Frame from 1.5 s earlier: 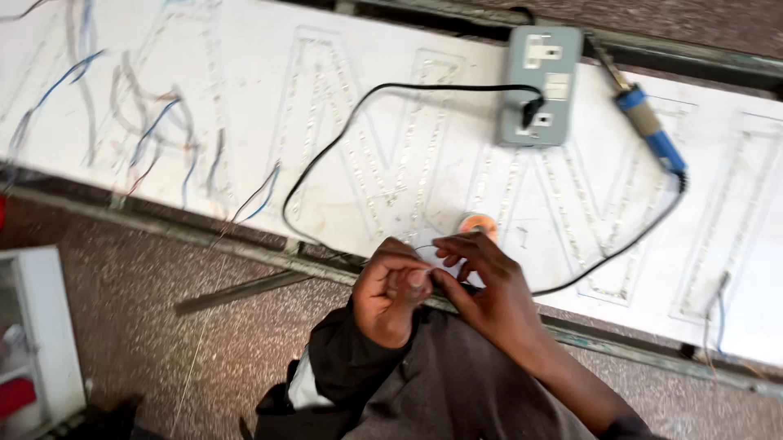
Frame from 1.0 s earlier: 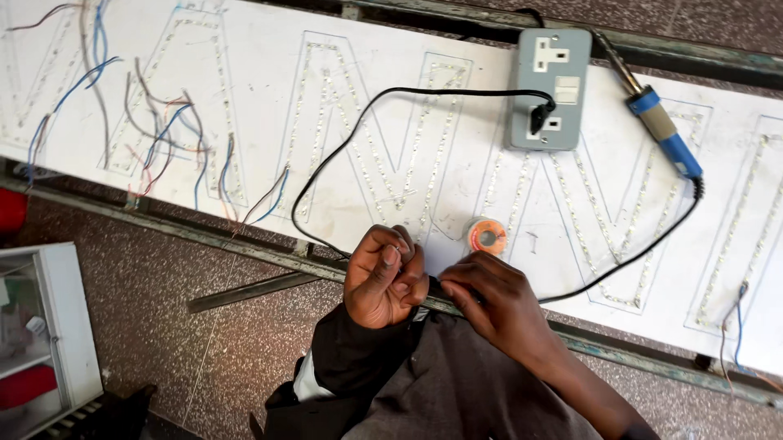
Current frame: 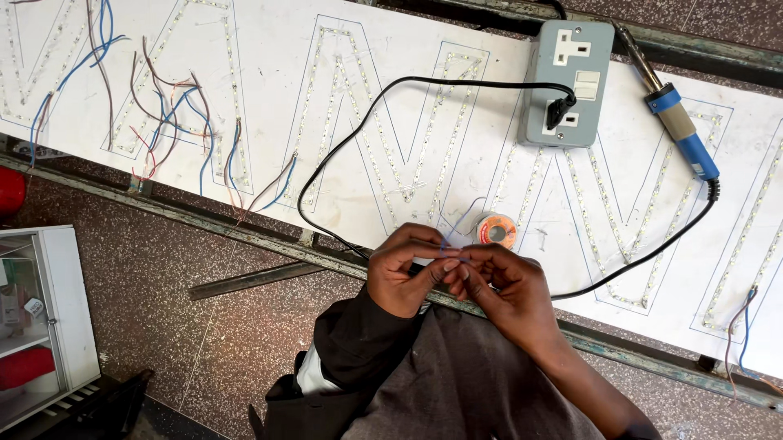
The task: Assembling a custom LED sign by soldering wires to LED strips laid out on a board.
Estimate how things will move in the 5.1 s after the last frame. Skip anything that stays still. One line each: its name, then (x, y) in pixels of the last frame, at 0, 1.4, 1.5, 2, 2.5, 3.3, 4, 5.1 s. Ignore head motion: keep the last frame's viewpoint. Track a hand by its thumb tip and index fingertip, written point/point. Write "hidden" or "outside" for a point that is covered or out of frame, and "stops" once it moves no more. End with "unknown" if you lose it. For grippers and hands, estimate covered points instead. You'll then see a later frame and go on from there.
short blue wire: (450, 235) (409, 262) (409, 261) (491, 252) (479, 272) (473, 275) (425, 267) (425, 281)
left hand: (451, 257)/(453, 246) (445, 266)/(443, 262) (444, 268)/(441, 264) (417, 287)/(416, 282) (465, 274)/(465, 265) (470, 288)/(467, 281) (435, 275)/(445, 264) (453, 277)/(454, 266)
right hand: (461, 270)/(453, 259) (475, 251)/(470, 253) (477, 250)/(473, 248) (495, 261)/(495, 255) (484, 269)/(483, 266) (509, 260)/(508, 266) (574, 266)/(611, 217) (467, 282)/(469, 257)

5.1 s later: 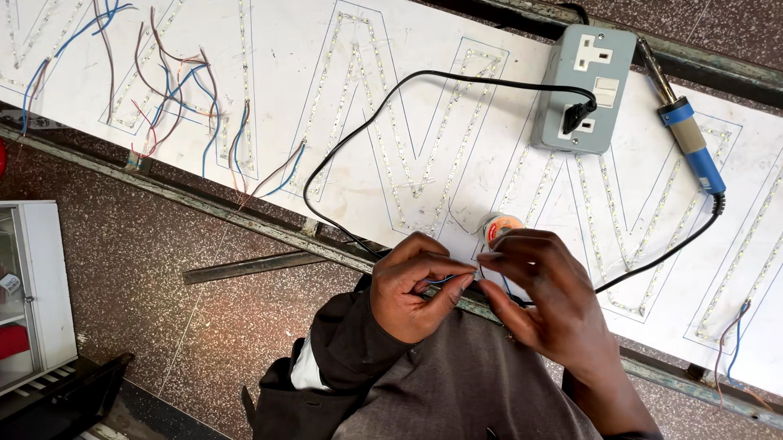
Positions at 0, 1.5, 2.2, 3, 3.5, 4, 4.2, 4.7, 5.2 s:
short blue wire: (438, 280) (429, 297) (433, 290) (380, 247) (414, 279) (458, 266) (460, 256) (417, 268) (430, 257)
left hand: (467, 277)/(469, 267) (454, 292)/(451, 280) (456, 285)/(464, 276) (440, 259)/(433, 265) (444, 265)/(459, 254) (453, 265)/(454, 244) (450, 262)/(462, 253) (448, 257)/(437, 260) (429, 250)/(419, 250)
right hand: (484, 284)/(488, 259) (669, 232)/(648, 231) (481, 280)/(480, 274) (455, 285)/(469, 251) (466, 271)/(467, 258) (469, 267)/(470, 258) (470, 265)/(472, 257) (477, 269)/(481, 262) (445, 274)/(446, 272)

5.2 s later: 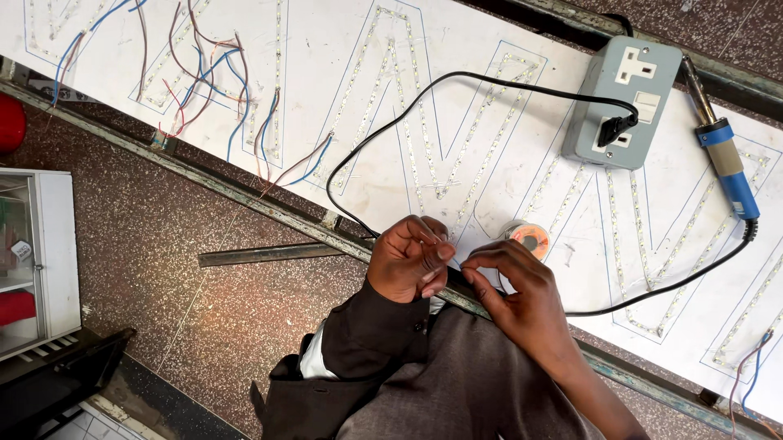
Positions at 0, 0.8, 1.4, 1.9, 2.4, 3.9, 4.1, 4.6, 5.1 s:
short blue wire: (448, 255) (439, 230) (428, 254) (423, 269) (422, 285) (407, 281) (413, 258) (421, 263) (453, 277)
left hand: (446, 248)/(436, 247) (457, 251)/(455, 233) (476, 257)/(474, 249) (471, 261)/(472, 260) (468, 267)/(466, 268) (473, 276)/(477, 258) (463, 267)/(457, 269) (413, 249)/(433, 300) (477, 275)/(475, 261)
right hand: (463, 273)/(464, 271) (471, 264)/(471, 258) (486, 257)/(484, 255) (488, 256)/(484, 258) (490, 254)/(485, 257) (489, 270)/(489, 267) (490, 268)/(489, 271) (484, 273)/(485, 274) (494, 265)/(497, 262)

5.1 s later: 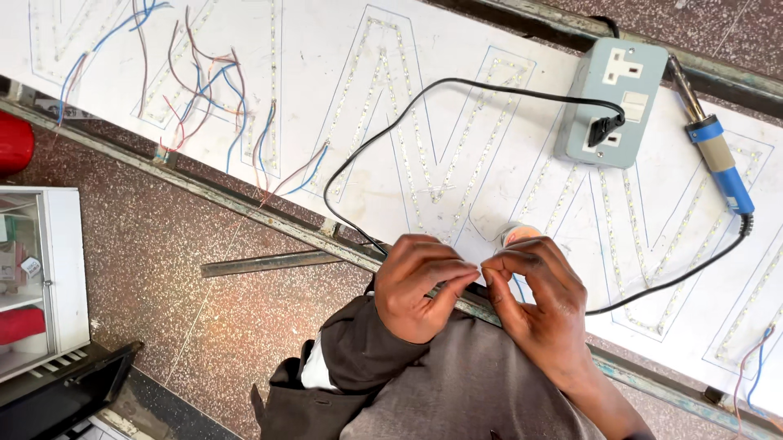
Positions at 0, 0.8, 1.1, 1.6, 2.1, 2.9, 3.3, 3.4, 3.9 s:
short blue wire: (450, 281) (473, 261) (471, 263) (472, 266) (471, 266) (480, 260) (469, 259) (477, 261) (480, 266)
left hand: (473, 278)/(471, 265) (473, 272)/(469, 261) (472, 269)/(469, 256) (477, 275)/(471, 260) (474, 268)/(469, 258) (481, 264)/(482, 252) (476, 260)/(476, 249) (479, 262)/(481, 252) (484, 268)/(483, 254)
right hand: (490, 268)/(492, 265) (484, 258)/(489, 253) (479, 260)/(481, 255) (483, 268)/(478, 261) (473, 273)/(481, 259) (490, 261)/(491, 259) (504, 273)/(513, 263) (503, 270)/(506, 265) (504, 261)/(498, 265)

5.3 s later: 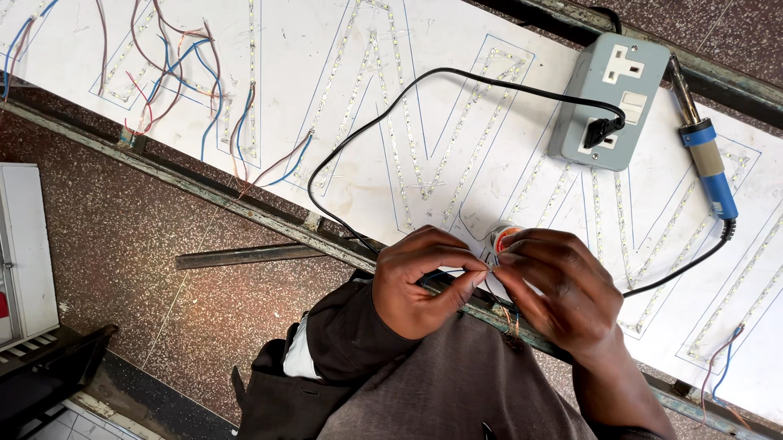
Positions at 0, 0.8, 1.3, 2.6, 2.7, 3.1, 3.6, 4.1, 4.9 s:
short blue wire: (459, 270) (478, 274) (490, 282) (483, 286) (488, 283) (457, 292) (491, 287) (479, 297) (484, 290)
left hand: (482, 272)/(484, 264) (484, 277)/(496, 264) (487, 279)/(494, 272) (483, 286)/(477, 286) (486, 286)/(477, 291) (481, 289)/(477, 292) (487, 289)/(481, 298) (482, 291)/(474, 302) (482, 286)/(475, 295)
right hand: (499, 267)/(500, 266) (511, 281)/(509, 270) (506, 287)/(506, 277) (497, 291)/(500, 286) (497, 290)/(494, 296) (492, 298)/(502, 283) (499, 287)/(504, 300) (487, 304)/(502, 295) (495, 290)/(503, 287)

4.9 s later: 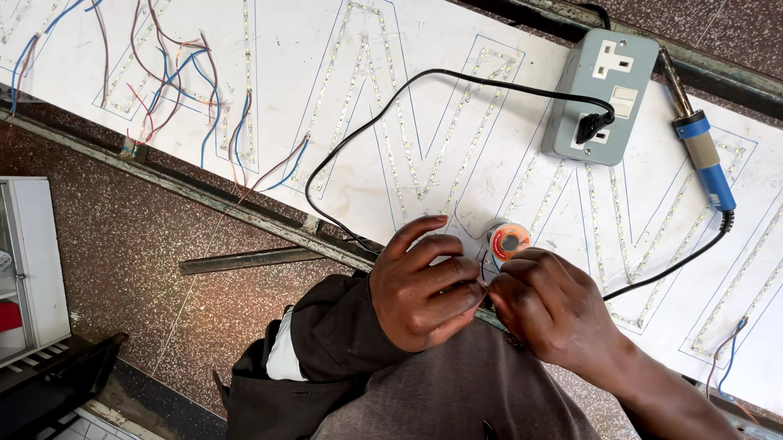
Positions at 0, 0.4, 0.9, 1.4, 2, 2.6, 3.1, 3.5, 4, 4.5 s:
short blue wire: (482, 287) (489, 288) (489, 291) (479, 284) (435, 291) (361, 291) (318, 242) (343, 211) (333, 198) (348, 200)
left hand: (480, 283)/(473, 292) (485, 291)/(473, 302) (480, 291)/(478, 300) (475, 279)/(476, 272) (425, 290)/(424, 279) (344, 270)/(346, 268) (275, 204)/(289, 199) (346, 226)/(368, 226) (345, 220)/(339, 216) (346, 208)/(343, 196)
right hand: (494, 288)/(502, 284) (502, 291)/(504, 293) (502, 295)/(506, 290) (474, 298)/(462, 272) (434, 302)/(425, 313) (361, 309)/(349, 305) (336, 273)/(327, 270) (349, 239)/(340, 251) (364, 217)/(358, 212) (363, 209)/(357, 202)

